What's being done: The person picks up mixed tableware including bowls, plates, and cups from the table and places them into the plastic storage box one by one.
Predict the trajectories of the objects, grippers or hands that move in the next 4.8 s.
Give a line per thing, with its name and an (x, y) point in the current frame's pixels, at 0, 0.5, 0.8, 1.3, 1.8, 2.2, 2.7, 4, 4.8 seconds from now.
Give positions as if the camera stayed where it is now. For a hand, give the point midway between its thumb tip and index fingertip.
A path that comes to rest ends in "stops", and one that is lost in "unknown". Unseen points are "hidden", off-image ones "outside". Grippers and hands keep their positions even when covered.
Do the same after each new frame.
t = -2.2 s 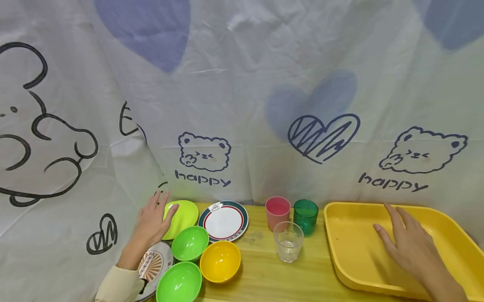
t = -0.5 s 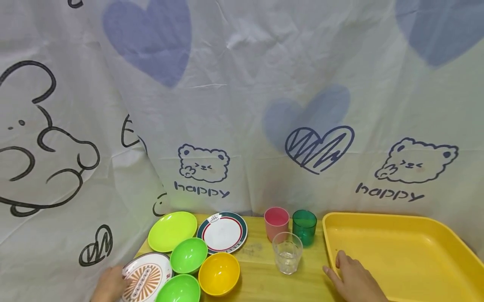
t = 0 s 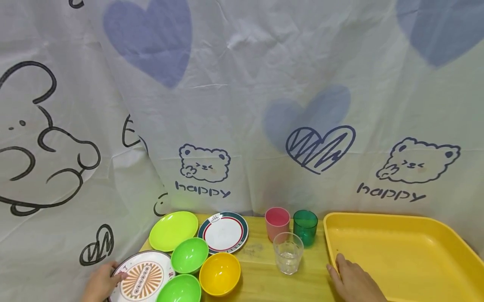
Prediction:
white plate with orange sunburst pattern: (141, 279) (131, 269) (137, 255) (147, 235) (157, 223) (161, 223) (171, 223) (195, 226) (208, 230)
left hand: (129, 266) (111, 254) (115, 243) (125, 229) (135, 221) (138, 221) (148, 219) (171, 216) (185, 217)

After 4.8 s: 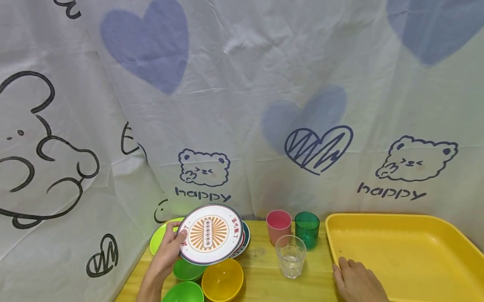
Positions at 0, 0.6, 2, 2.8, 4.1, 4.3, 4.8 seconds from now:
white plate with orange sunburst pattern: (209, 234) (220, 237) (248, 243) (268, 242) (284, 241) (286, 242) (292, 246)
left hand: (186, 222) (196, 223) (222, 226) (240, 223) (255, 220) (257, 221) (263, 220)
right hand: (331, 264) (331, 264) (331, 264) (331, 263) (330, 237) (328, 224) (317, 225)

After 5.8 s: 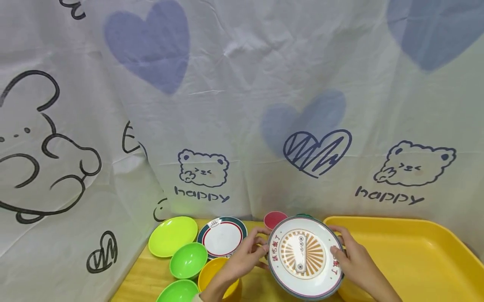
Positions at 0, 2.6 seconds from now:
left hand: (268, 236) (165, 223)

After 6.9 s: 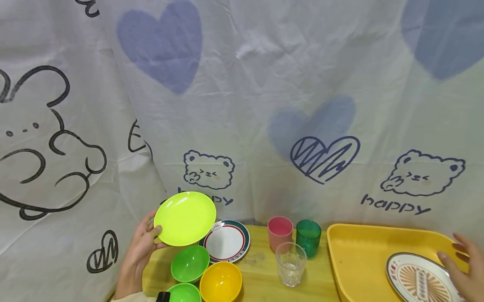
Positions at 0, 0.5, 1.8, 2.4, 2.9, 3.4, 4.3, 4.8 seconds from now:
lime green plate: (185, 218) (192, 218) (203, 220) (208, 221) (212, 222) (216, 224) (224, 228) (230, 231)
left hand: (162, 212) (167, 213) (179, 212) (184, 213) (188, 213) (192, 214) (199, 216) (206, 218)
right hand: (439, 237) (439, 234) (406, 229) (394, 228) (387, 229) (381, 229) (363, 228) (356, 229)

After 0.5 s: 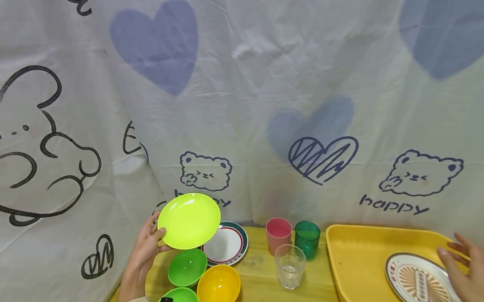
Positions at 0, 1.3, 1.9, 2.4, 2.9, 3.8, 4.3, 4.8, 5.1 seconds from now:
lime green plate: (189, 221) (200, 222) (206, 224) (209, 224) (214, 226) (222, 230) (228, 233) (235, 237) (238, 239)
left hand: (164, 215) (176, 215) (181, 216) (185, 216) (189, 217) (196, 219) (203, 220) (210, 223) (213, 223)
right hand: (439, 235) (405, 230) (393, 229) (386, 230) (380, 229) (362, 229) (355, 230) (345, 231) (341, 232)

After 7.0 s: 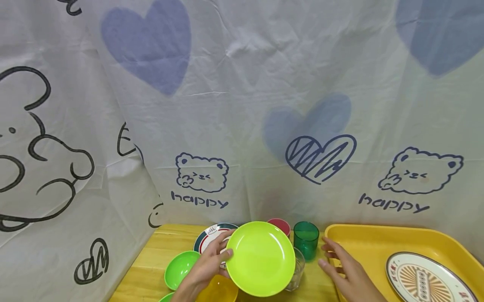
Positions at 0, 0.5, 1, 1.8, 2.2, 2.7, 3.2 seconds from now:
lime green plate: (260, 258) (268, 265) (276, 269) (283, 274) (285, 274) (295, 273) (334, 258)
left hand: (234, 234) (241, 239) (248, 243) (254, 249) (256, 249) (264, 253) (250, 238)
right hand: (312, 243) (306, 246) (301, 251) (300, 257) (303, 257) (313, 252) (355, 236)

